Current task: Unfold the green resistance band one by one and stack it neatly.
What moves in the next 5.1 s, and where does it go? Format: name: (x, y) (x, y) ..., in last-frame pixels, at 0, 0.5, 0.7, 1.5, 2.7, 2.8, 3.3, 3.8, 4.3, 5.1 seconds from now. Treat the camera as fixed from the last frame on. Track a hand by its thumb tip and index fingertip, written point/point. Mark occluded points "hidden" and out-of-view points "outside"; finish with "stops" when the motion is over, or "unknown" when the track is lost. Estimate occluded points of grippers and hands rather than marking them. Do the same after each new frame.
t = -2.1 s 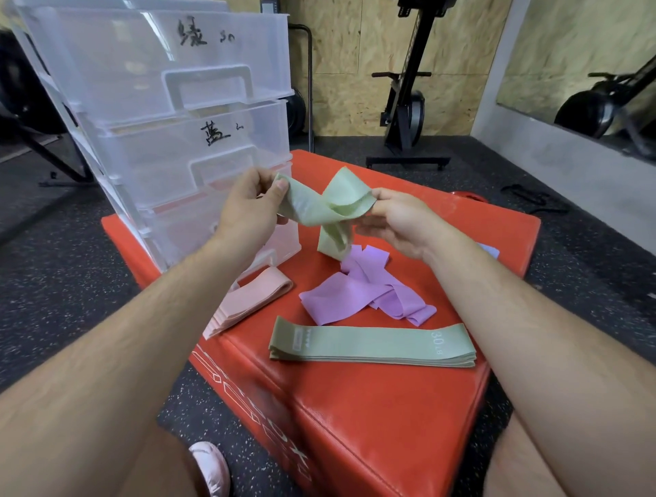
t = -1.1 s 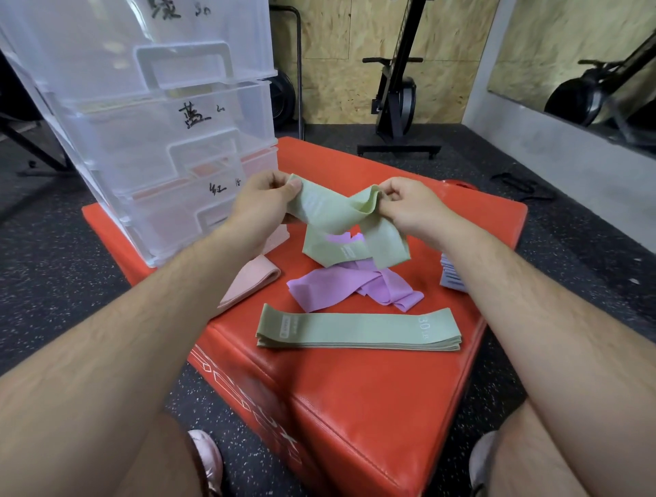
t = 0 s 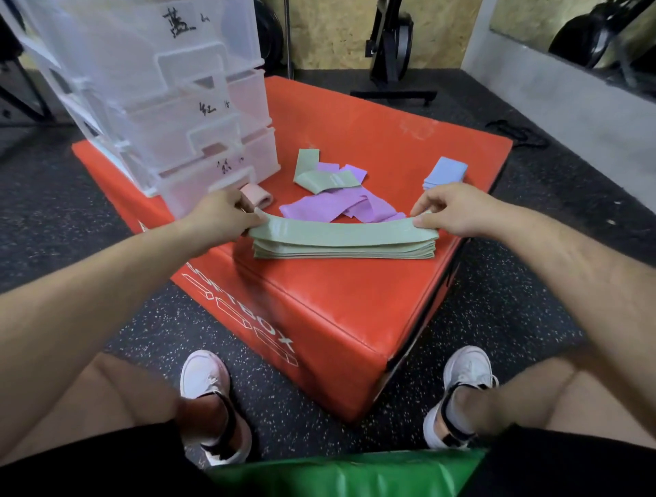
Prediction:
green resistance band: (318, 178) (318, 178) (318, 178) (318, 178) (329, 143) (325, 141) (315, 152) (298, 119) (332, 164) (342, 239)
left hand: (266, 218)/(252, 217) (286, 253)/(286, 230) (280, 259)/(287, 238) (313, 218)/(313, 202) (322, 137)/(318, 134) (316, 134)/(314, 127) (313, 121)/(312, 121) (248, 70)/(250, 72) (248, 150)/(241, 147) (265, 231)/(259, 216)
right hand: (414, 223)/(414, 219) (413, 251)/(402, 232) (417, 258)/(405, 238) (374, 215)/(369, 207) (341, 136)/(352, 121) (337, 130)/(337, 130) (318, 135)/(313, 132) (335, 159)/(338, 155) (413, 171)/(412, 157) (418, 231)/(415, 230)

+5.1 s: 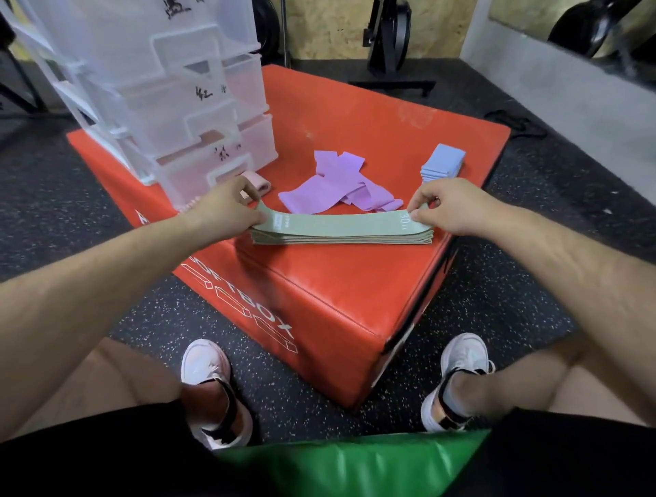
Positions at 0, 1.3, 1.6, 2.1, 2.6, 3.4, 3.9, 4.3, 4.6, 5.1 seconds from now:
stack of green resistance bands: (341, 239) (387, 229) (389, 230) (380, 233) (360, 226) (324, 233) (328, 224) (309, 191) (307, 151) (292, 126)
left hand: (263, 216)/(257, 202) (377, 241)/(380, 235) (374, 243)/(381, 232) (415, 200)/(412, 194) (362, 156)/(361, 165) (303, 212)/(305, 206) (299, 219)/(294, 216) (303, 202)/(313, 161) (303, 159)/(309, 154) (292, 124)/(284, 111)
right hand: (415, 216)/(413, 215) (414, 222)/(421, 224) (405, 227)/(415, 223) (428, 211)/(434, 204) (343, 190)/(371, 194) (326, 215)/(314, 216) (340, 216)/(354, 218) (326, 179)/(330, 175) (325, 120)/(330, 114) (296, 117)/(318, 103)

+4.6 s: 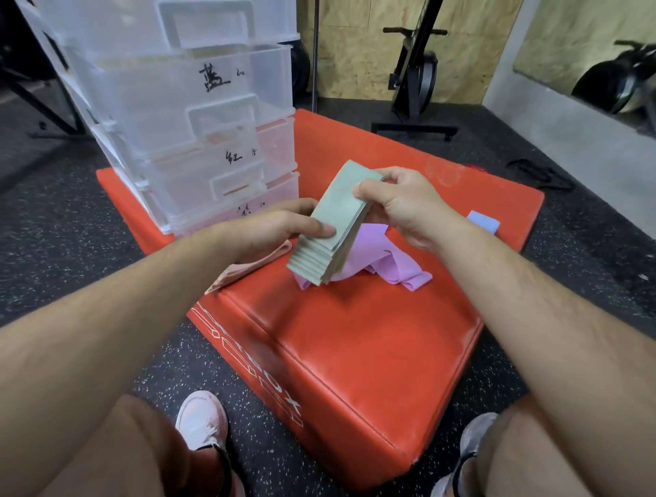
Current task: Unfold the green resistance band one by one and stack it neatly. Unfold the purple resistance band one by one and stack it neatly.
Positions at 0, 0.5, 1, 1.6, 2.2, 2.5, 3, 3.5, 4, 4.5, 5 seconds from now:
stack of green resistance bands: (334, 222) (318, 186) (318, 203) stops
purple resistance band: hidden hidden hidden hidden (386, 262) (382, 260) (391, 226) (398, 198) (403, 237) (404, 221) (382, 249)
left hand: (331, 236)/(336, 223) (320, 186)/(312, 172) (314, 205)/(312, 205) (340, 222)/(341, 206) (372, 270)/(377, 246) (365, 252)/(368, 244) (376, 241)/(367, 212) (415, 211)/(390, 175) (411, 223)/(393, 211) (427, 235)/(400, 196) (333, 252)/(338, 256)
right hand: (356, 193)/(361, 184) (324, 179)/(348, 164) (324, 202)/(317, 199) (357, 207)/(347, 196) (389, 263)/(378, 247) (399, 257)/(385, 250) (418, 210)/(399, 204) (423, 175)/(413, 160) (427, 221)/(407, 194) (417, 213)/(416, 218) (406, 239)/(413, 242)

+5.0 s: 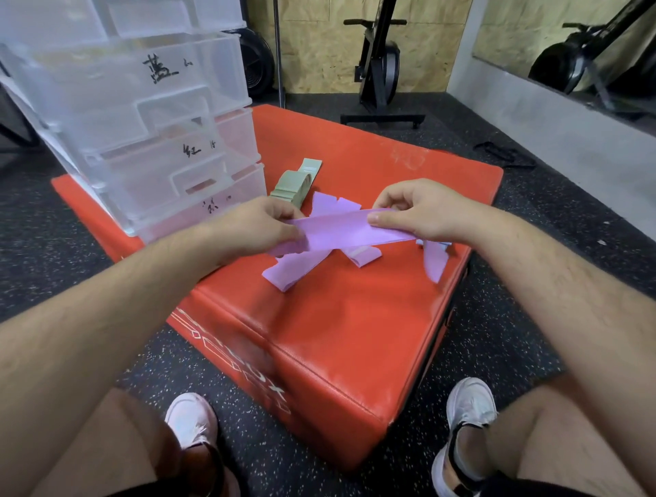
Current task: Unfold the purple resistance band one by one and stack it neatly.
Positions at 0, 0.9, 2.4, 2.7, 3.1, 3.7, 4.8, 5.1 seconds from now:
purple resistance band: (346, 231) (345, 281) (337, 295) stops
purple resistance band: (302, 263) (302, 263) (302, 253) (303, 250) (313, 227) (331, 200) (321, 206) (334, 256)
left hand: (300, 238)/(305, 242) (266, 290)/(272, 290) (280, 261)/(270, 267) (287, 241)/(283, 238) (298, 200)/(289, 206) (339, 158)/(338, 161) (237, 184)/(232, 191) (257, 244)/(247, 252)
right hand: (368, 218)/(376, 221) (408, 293)/(411, 277) (330, 251)/(323, 253) (329, 255)/(319, 251) (321, 227)/(325, 228) (338, 173)/(341, 179) (399, 209)/(401, 208) (413, 246)/(415, 237)

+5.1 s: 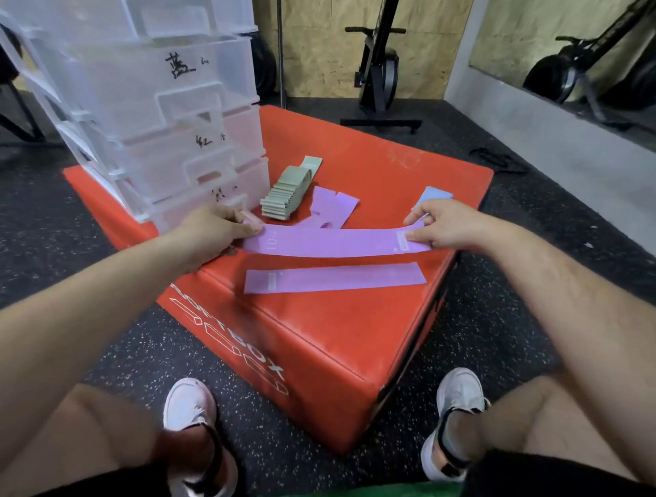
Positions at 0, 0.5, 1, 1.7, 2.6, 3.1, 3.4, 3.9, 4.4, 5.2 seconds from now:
purple resistance band: (333, 242) (333, 278) (333, 280) (333, 280) (333, 280) (333, 280) (333, 280) (333, 280) hidden hidden
purple resistance band: (323, 217) (323, 217) (323, 217) (298, 223) (305, 207) (313, 217) (324, 221) (338, 257) (334, 276) (335, 278)
left hand: (263, 229)/(254, 235) (265, 271)/(251, 270) (268, 264)/(261, 253) (280, 232)/(292, 236) (289, 180)/(287, 176) (247, 173)/(245, 172) (251, 185)/(248, 186) (264, 235)/(259, 237) (265, 262)/(256, 263) (270, 278)/(254, 273)
right hand: (407, 235)/(408, 227) (404, 270)/(405, 263) (384, 258)/(386, 260) (313, 229)/(308, 227) (306, 222)/(310, 209) (375, 253)/(366, 237) (402, 244)/(396, 232) (415, 249)/(413, 250) (406, 248)/(406, 252) (411, 276)/(405, 275)

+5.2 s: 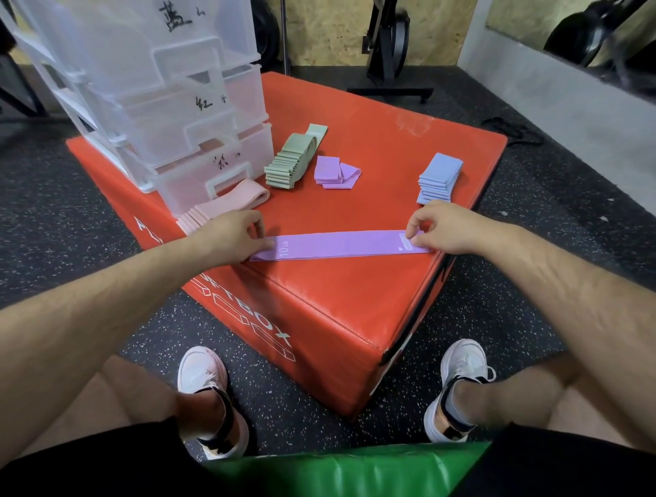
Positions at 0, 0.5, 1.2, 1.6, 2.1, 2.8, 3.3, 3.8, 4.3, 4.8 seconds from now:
purple resistance band: (336, 173) (336, 173) (336, 174) (337, 166) (332, 162) (326, 169) (340, 205) (347, 234) (340, 241) (342, 244)
left hand: (275, 244)/(258, 239) (322, 188)/(320, 182) (333, 157)/(326, 152) (326, 124)/(328, 117) (327, 114)/(329, 111) (249, 118)/(248, 123) (257, 184)/(250, 187) (269, 224)/(270, 213) (259, 230)/(260, 223) (263, 245)/(259, 238)
right hand: (417, 242)/(411, 241) (356, 199)/(343, 197) (357, 160)/(339, 165) (346, 154)/(343, 138) (332, 134)/(332, 138) (363, 195)/(362, 185) (409, 207)/(414, 210) (421, 208)/(422, 220) (397, 226)/(413, 227) (409, 240)/(424, 231)

